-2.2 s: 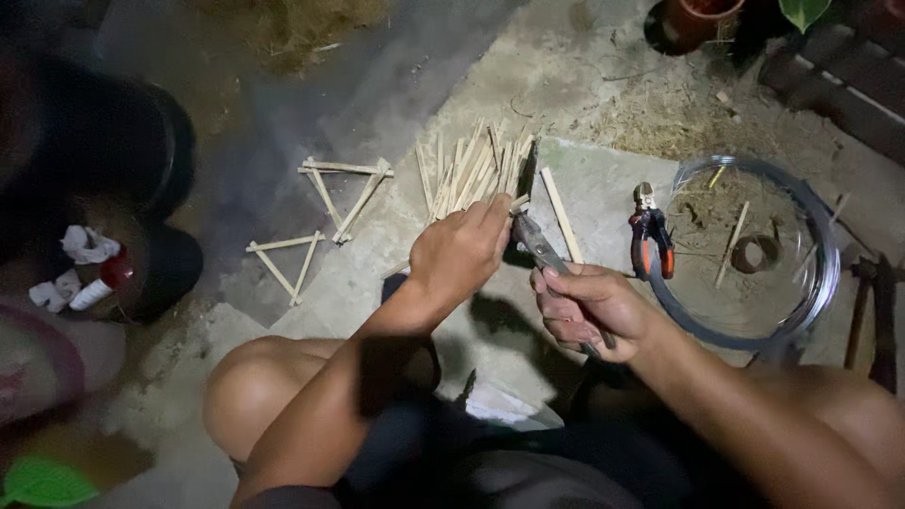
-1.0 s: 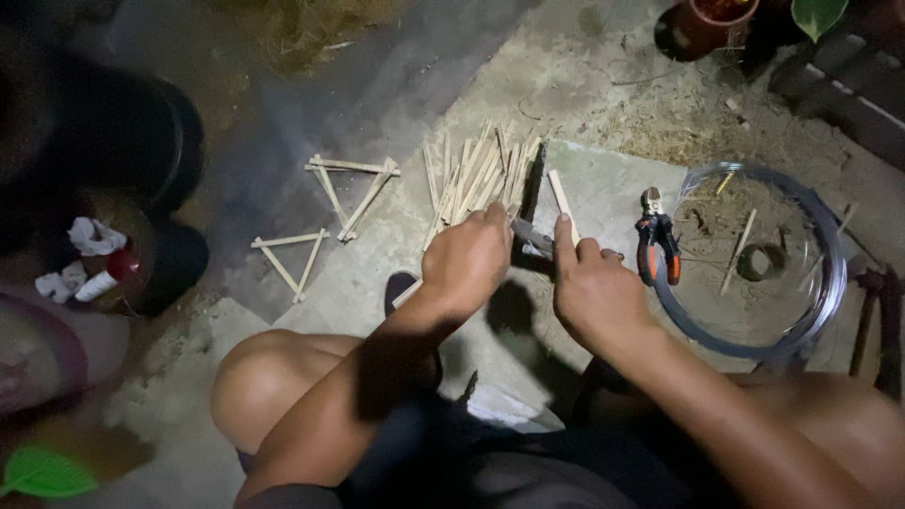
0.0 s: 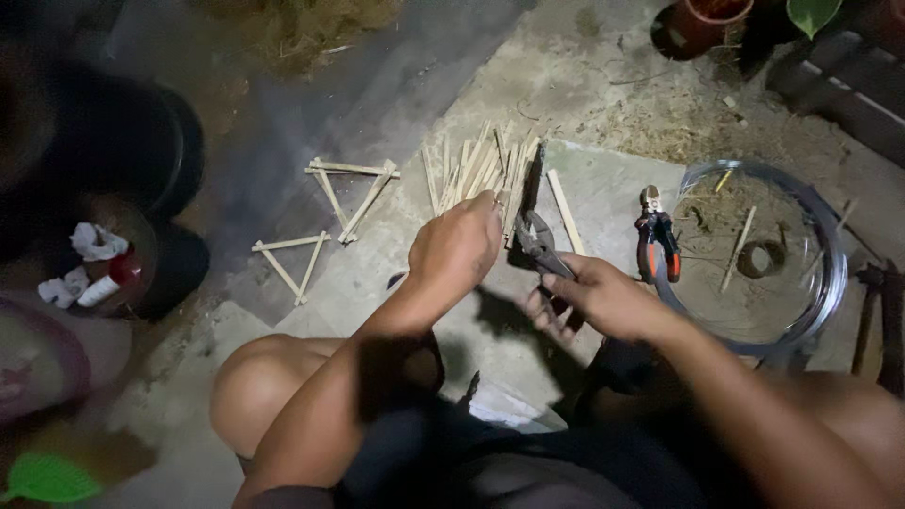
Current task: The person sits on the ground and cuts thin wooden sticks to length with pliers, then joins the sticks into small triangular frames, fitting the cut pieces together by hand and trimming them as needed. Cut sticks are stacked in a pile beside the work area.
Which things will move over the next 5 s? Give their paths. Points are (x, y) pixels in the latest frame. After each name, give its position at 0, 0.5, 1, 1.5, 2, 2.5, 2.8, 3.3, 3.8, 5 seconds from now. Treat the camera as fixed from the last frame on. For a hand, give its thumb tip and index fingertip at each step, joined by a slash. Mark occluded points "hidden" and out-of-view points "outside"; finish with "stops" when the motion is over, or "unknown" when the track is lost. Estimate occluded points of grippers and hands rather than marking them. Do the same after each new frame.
gray metal pliers: (546, 254) (541, 232) (538, 233) (539, 246) (595, 228) (567, 246) (563, 245) (568, 234) (574, 228) (554, 238)
wired pair of wooden sticks: (499, 206) (404, 292) (402, 294) (404, 292) (506, 255) (524, 259) (522, 259) (511, 259) (523, 265) (509, 219)
left hand: (495, 215)/(489, 211) (501, 222)/(492, 217) (502, 223)/(491, 214) (492, 230)/(489, 222) (501, 214)/(502, 216) (515, 225)/(516, 219) (523, 227)/(525, 217) (507, 226)/(507, 229) (521, 231)/(528, 234) (507, 218)/(506, 206)
right hand: (549, 280)/(536, 273) (577, 272)/(568, 208) (576, 262)/(561, 209) (554, 275)/(553, 264) (567, 257)/(563, 248) (530, 281)/(540, 266) (544, 266)/(541, 258) (568, 264)/(566, 224) (559, 256)/(557, 239) (566, 275)/(562, 221)

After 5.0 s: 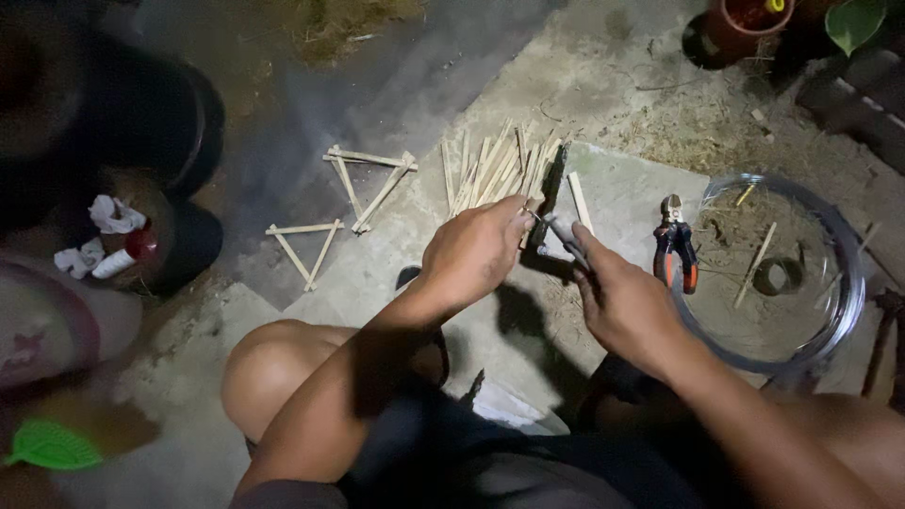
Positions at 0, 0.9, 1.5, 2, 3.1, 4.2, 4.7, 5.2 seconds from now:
gray metal pliers: (570, 242) (555, 243) (571, 266) (575, 249) (552, 241) (579, 239) (563, 241) (555, 244)
wired pair of wooden sticks: (527, 219) (520, 229) (541, 214) (513, 232) (519, 226) (520, 266) (514, 266) (514, 238)
left hand: (525, 219)/(525, 206) (512, 234)/(512, 207) (525, 234)/(533, 198) (515, 225)/(516, 202) (511, 233)/(508, 222) (521, 232)/(527, 218) (520, 231)/(515, 217) (513, 230)/(508, 226)
right hand: (579, 280)/(580, 225) (586, 280)/(577, 238) (567, 287)/(558, 303) (569, 279)/(564, 265) (585, 273)/(572, 233) (578, 269)/(578, 232) (588, 278)/(583, 218) (589, 276)/(579, 227)

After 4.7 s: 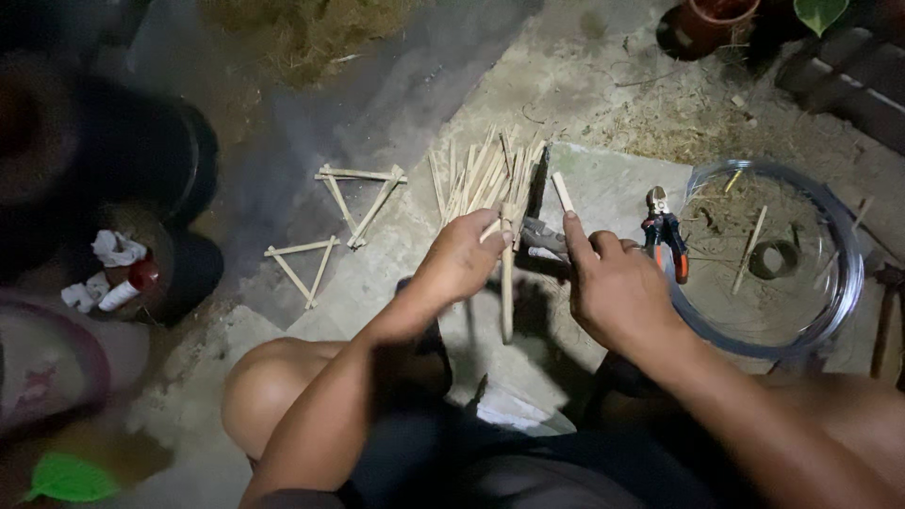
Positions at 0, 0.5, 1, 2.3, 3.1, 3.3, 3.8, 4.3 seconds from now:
gray metal pliers: (552, 240) (534, 242) (531, 250) (548, 241) (599, 232) (594, 238) stops
orange and black wire cutters: (660, 229) (660, 229) (660, 229) (660, 229) (660, 229) (659, 216) (650, 218) (567, 234)
wired pair of wooden sticks: (508, 269) (505, 241) (505, 234) (485, 244) (518, 276) (512, 277) (507, 274) (521, 276)
left hand: (510, 234)/(505, 221) (503, 234)/(498, 230) (504, 240)/(501, 224) (492, 232)/(488, 219) (512, 234)/(515, 247) (507, 231)/(506, 249) (503, 235)/(507, 234) (517, 234)/(523, 234)
right hand: (581, 275)/(571, 217) (582, 273)/(568, 226) (562, 278)/(561, 265) (583, 270)/(573, 236) (612, 254)/(629, 245) (627, 235)/(653, 230) (638, 224)/(643, 231) (586, 275)/(583, 217)

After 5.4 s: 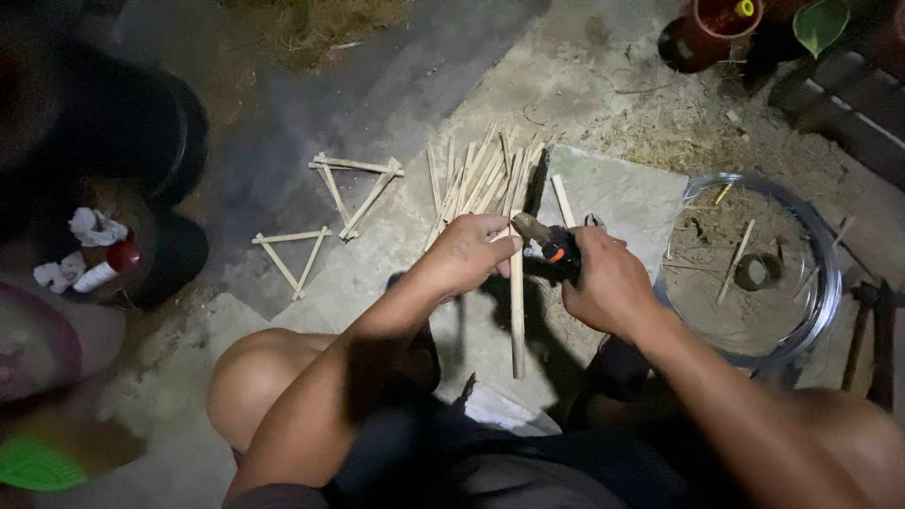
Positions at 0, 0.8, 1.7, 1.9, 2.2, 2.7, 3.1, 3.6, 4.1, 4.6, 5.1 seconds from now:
orange and black wire cutters: (554, 245) (578, 237) (580, 245) (572, 256) (562, 263) (594, 272) (630, 196) (617, 219) (633, 225) stops
wired pair of wooden sticks: (516, 286) (512, 288) (512, 287) (513, 286) (516, 292) (510, 284) (483, 253) (468, 239) (468, 220) (472, 228) (484, 263)
left hand: (518, 243)/(519, 250) (514, 247)/(517, 254) (519, 251)/(521, 253) (518, 253)/(525, 248) (519, 258)/(529, 248) (511, 257)/(522, 245) (474, 201)/(485, 207) (438, 182)/(457, 192) (426, 172)/(453, 182) (417, 181)/(474, 202) (480, 229)/(500, 229)
right hand: (569, 281)/(569, 237) (581, 268)/(594, 221) (573, 276)/(579, 223) (573, 283)/(574, 241) (581, 294)/(580, 251) (568, 286)/(569, 242) (607, 213)/(620, 209) (597, 237)/(624, 216) (572, 232)/(553, 229) (588, 210)/(576, 208) (577, 224)/(589, 208)

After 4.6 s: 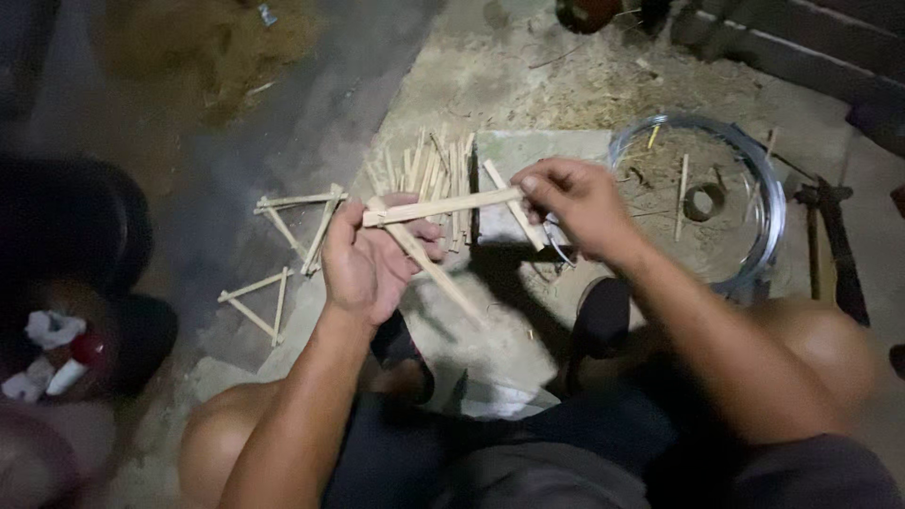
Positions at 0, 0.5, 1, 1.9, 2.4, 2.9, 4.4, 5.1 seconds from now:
wired pair of wooden sticks: (421, 230) (444, 261) (433, 246) (435, 247) (425, 272) (421, 274) stops
single flat wooden stick: (515, 205) (515, 205) (515, 205) (470, 159) (439, 205) (424, 199) stops
left hand: (354, 200)/(415, 205) (430, 229)/(451, 224) (407, 208)/(429, 204) (429, 213)/(439, 191) (425, 182)/(432, 190) (385, 173)/(399, 184) (382, 178)/(362, 146) (381, 177)/(365, 150)
right hand: (527, 184)/(517, 185) (528, 200)/(536, 182) (540, 230)/(549, 220) (531, 205)/(529, 206) (512, 242)/(511, 245) (517, 236)/(505, 217) (513, 245)/(497, 217) (511, 248)/(499, 220)

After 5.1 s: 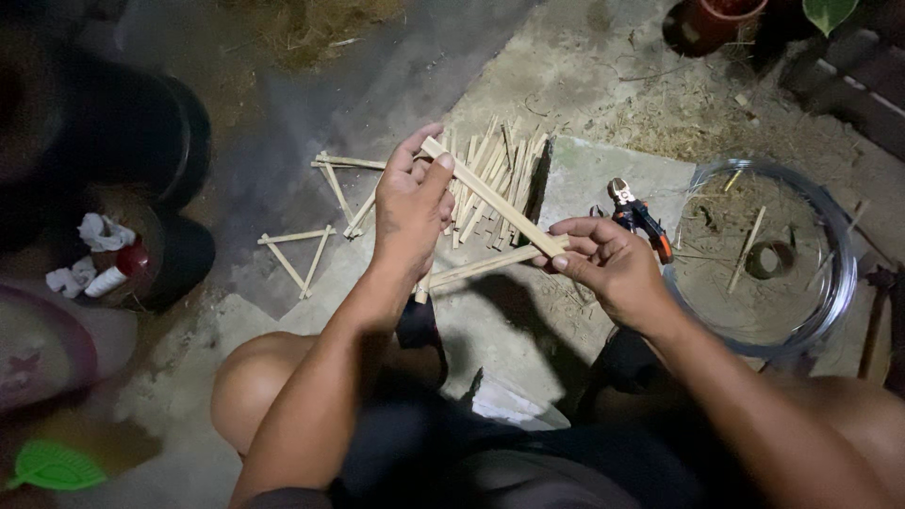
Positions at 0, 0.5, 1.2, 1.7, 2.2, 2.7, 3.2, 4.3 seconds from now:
wired pair of wooden sticks: (458, 264) (463, 265) (464, 267) (463, 267) (460, 269) (464, 270) (458, 270) (464, 306)
single flat wooden stick: (493, 198) (502, 200) (507, 201) (504, 202) (502, 207) (502, 214) (498, 214) (497, 274)
left hand: (449, 160)/(438, 129) (463, 163)/(466, 168) (468, 164)/(470, 184) (465, 163)/(468, 181) (469, 166)/(468, 198) (473, 169)/(473, 194) (468, 164)/(465, 195) (488, 233)/(478, 244)
right hand: (559, 261)/(553, 230) (563, 263)/(559, 234) (569, 259)/(559, 235) (566, 261)/(555, 238) (561, 269)/(550, 244) (555, 284)/(541, 260) (554, 287)/(538, 261) (812, 137)/(812, 122)

